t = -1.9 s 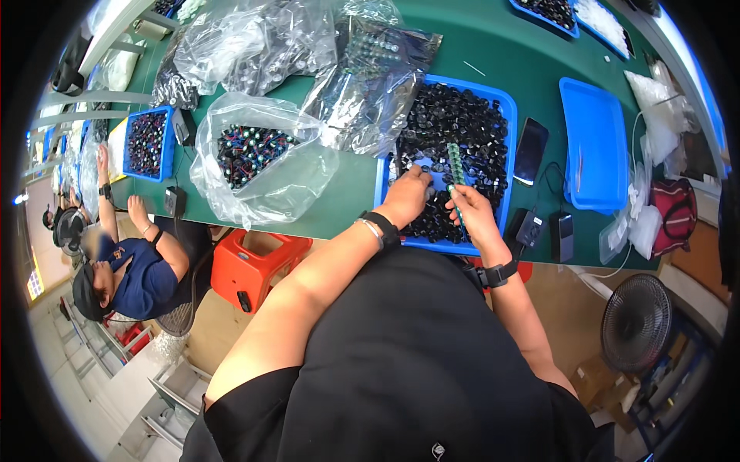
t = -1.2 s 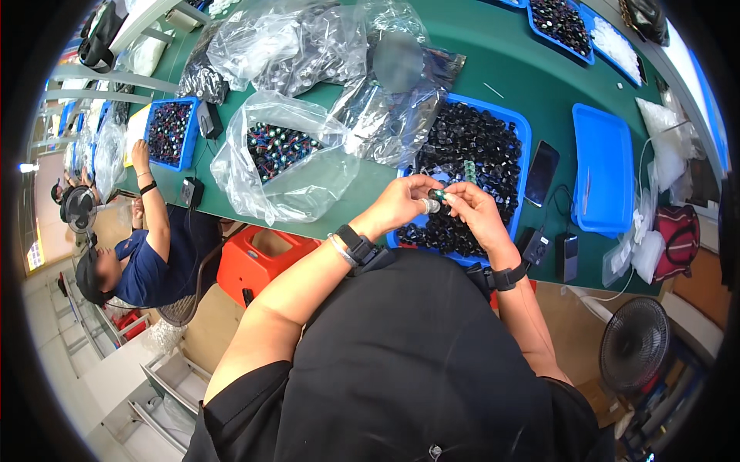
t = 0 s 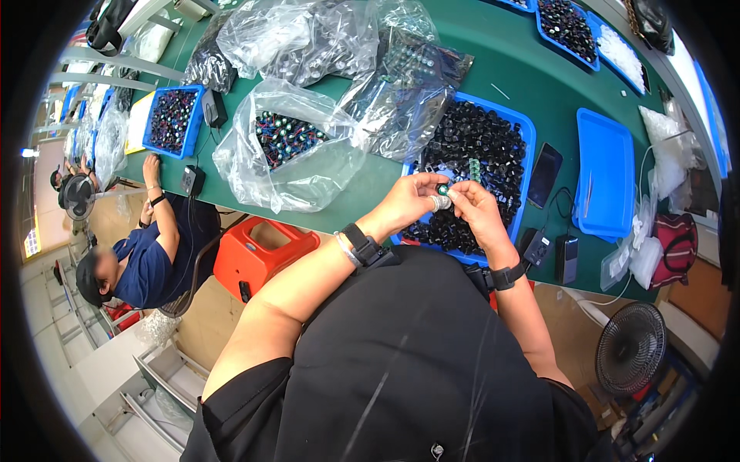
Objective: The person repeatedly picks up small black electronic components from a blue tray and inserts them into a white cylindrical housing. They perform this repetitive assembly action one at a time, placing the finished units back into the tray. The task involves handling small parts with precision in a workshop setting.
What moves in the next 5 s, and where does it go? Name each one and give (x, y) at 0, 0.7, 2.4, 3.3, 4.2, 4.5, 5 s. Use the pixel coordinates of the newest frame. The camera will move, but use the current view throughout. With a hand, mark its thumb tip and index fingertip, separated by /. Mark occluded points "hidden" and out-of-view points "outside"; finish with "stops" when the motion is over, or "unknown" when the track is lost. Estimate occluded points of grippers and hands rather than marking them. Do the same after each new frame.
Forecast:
small black round housing: hidden hidden hidden (440, 189) (437, 199) (433, 195) (345, 152)
left hand: (444, 202)/(445, 182) (430, 186)/(437, 175) (422, 211)/(431, 200) (432, 202)/(444, 182) (432, 202)/(439, 189) (427, 195)/(432, 184) (347, 149)/(348, 144)
right hand: (452, 193)/(450, 194) (440, 202)/(438, 202) (460, 203)/(454, 201) (454, 193)/(451, 189) (445, 202)/(444, 199) (440, 203)/(438, 201) (454, 189)/(449, 186)

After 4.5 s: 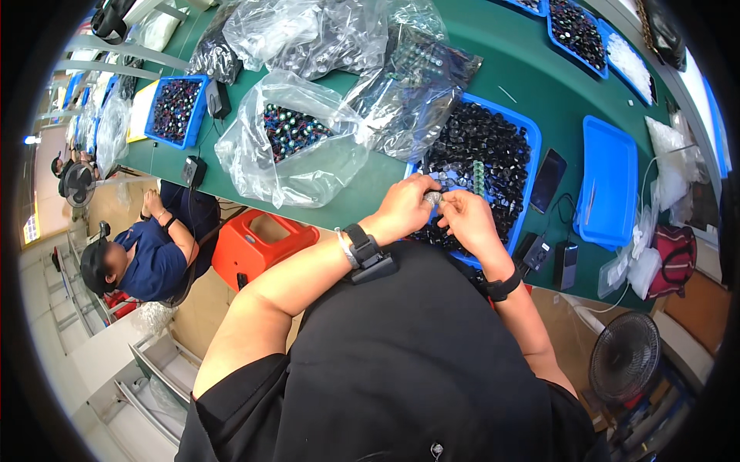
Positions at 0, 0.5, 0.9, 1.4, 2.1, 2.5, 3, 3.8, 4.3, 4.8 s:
small black round housing: (436, 196) (349, 149) (263, 132) hidden hidden hidden hidden hidden hidden hidden
left hand: (430, 196)/(435, 185) (351, 147)/(352, 141) (274, 129)/(267, 126) (438, 199)/(449, 190) (434, 190)/(443, 180) (315, 127)/(300, 120) (436, 205)/(442, 195) (441, 195)/(445, 175) stops
right hand: (443, 204)/(440, 202) (457, 191)/(452, 188) (470, 199)/(466, 194) (477, 206)/(474, 199) (472, 199)/(467, 193) (469, 190)/(463, 184) (474, 198)/(469, 192) (455, 189)/(453, 185) (452, 190)/(451, 190) (458, 187)/(456, 186)

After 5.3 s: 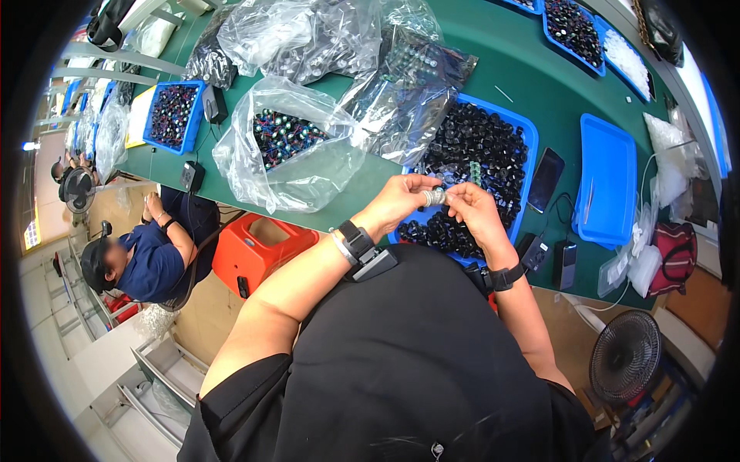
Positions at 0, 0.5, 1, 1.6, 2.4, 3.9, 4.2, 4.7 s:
slim black metal-tipped tool: (421, 191) (421, 191) (421, 191) (431, 188) (395, 187) (418, 191) (425, 199) (438, 178)
small black round housing: (441, 193) (426, 183) (369, 183) (388, 187) (389, 185) (407, 191) (413, 196) hidden
left hand: (436, 196)/(439, 183) (420, 183)/(418, 175) (368, 184)/(371, 177) (376, 187)/(378, 171) (385, 195)/(387, 180) (405, 204)/(407, 186) (409, 207)/(414, 188) (298, 153)/(270, 137)
right hand: (448, 196)/(447, 195) (437, 205)/(431, 202) (435, 198)/(438, 189) (427, 193)/(435, 190) (405, 201)/(400, 186) (411, 191)/(409, 193) (418, 191)/(414, 191) (458, 178)/(451, 175)

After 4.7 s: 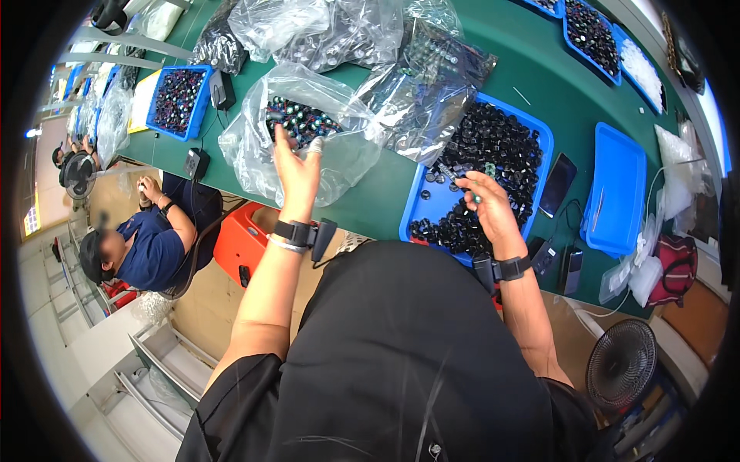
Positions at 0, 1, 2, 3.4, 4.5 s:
small black round housing: hidden (450, 185) (439, 193) (345, 121) hidden
left hand: (311, 144)/(282, 127) (448, 199)/(451, 178) (438, 190)/(438, 184) (353, 130)/(340, 112) (447, 205)/(452, 185)
right hand: (474, 179)/(467, 175) (467, 191)/(461, 184) (442, 200)/(441, 200) (472, 200)/(469, 201) (460, 198)/(457, 194)

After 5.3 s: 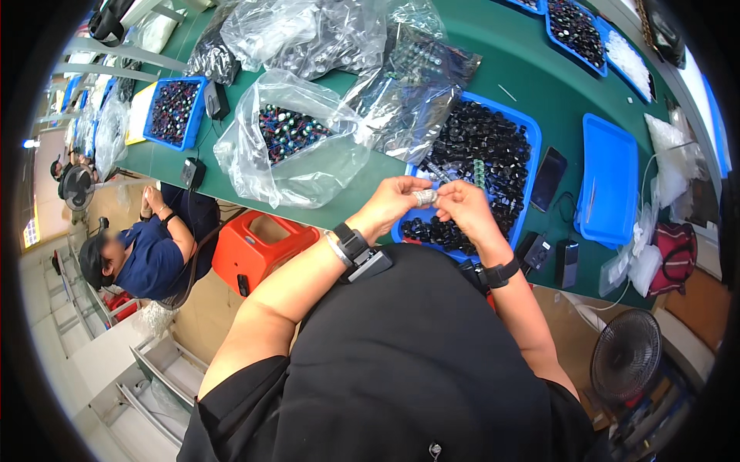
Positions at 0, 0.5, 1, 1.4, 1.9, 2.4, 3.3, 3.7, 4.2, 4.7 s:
slim black metal-tipped tool: (438, 173) hidden hidden hidden hidden (438, 175) (390, 189) (384, 188) (400, 181) (417, 174)
small black round housing: (432, 195) (431, 187) (423, 186) (421, 181) (417, 193) (387, 193) (387, 186) stops
left hand: (428, 196)/(431, 186) (422, 191)/(427, 177) (422, 190)/(422, 181) (419, 179)/(422, 172) (411, 191)/(421, 187) (388, 193)/(388, 189) (383, 197)/(383, 178) stops
right hand: (437, 198)/(437, 195) (438, 192)/(434, 192) (431, 195)/(431, 193) (430, 183)/(427, 186) (430, 194)/(427, 193) (453, 181)/(451, 179) (403, 198)/(404, 187) (399, 195)/(400, 188) (386, 199)/(386, 200) (428, 185)/(433, 176)

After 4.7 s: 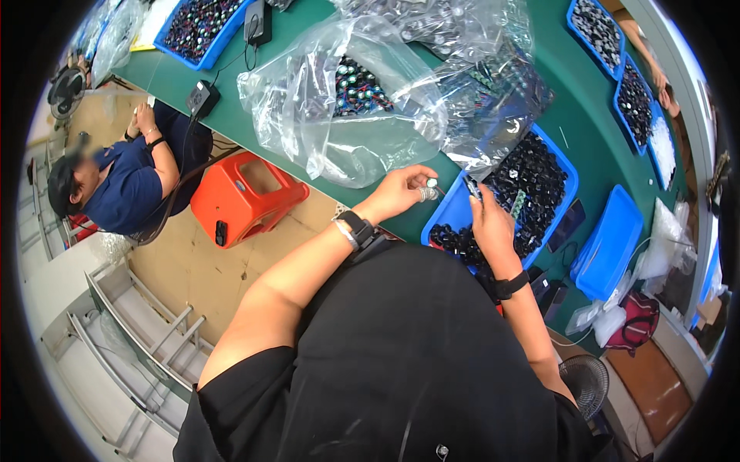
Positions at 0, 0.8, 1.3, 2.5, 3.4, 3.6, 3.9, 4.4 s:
slim black metal-tipped tool: (473, 188) (485, 195) (484, 196) hidden hidden hidden hidden (489, 194)
small black round housing: (431, 182) (471, 209) hidden hidden hidden hidden hidden hidden
small black round housing: hidden hidden hidden (496, 212) (500, 209) (501, 209) (496, 210) (468, 195)
left hand: (429, 193)/(434, 178) (470, 222)/(480, 207) (391, 137)/(371, 108) (492, 223)/(496, 205) (495, 223)/(498, 193) (495, 223)/(497, 194) (489, 223)/(493, 195) (467, 197)/(468, 189)
right hand: (475, 200)/(480, 192) (477, 208)/(479, 217) (503, 209)/(494, 201) (508, 218)/(505, 210) (503, 213)/(508, 204) (504, 212)/(509, 204) (498, 213)/(503, 204) (500, 206)/(499, 198)

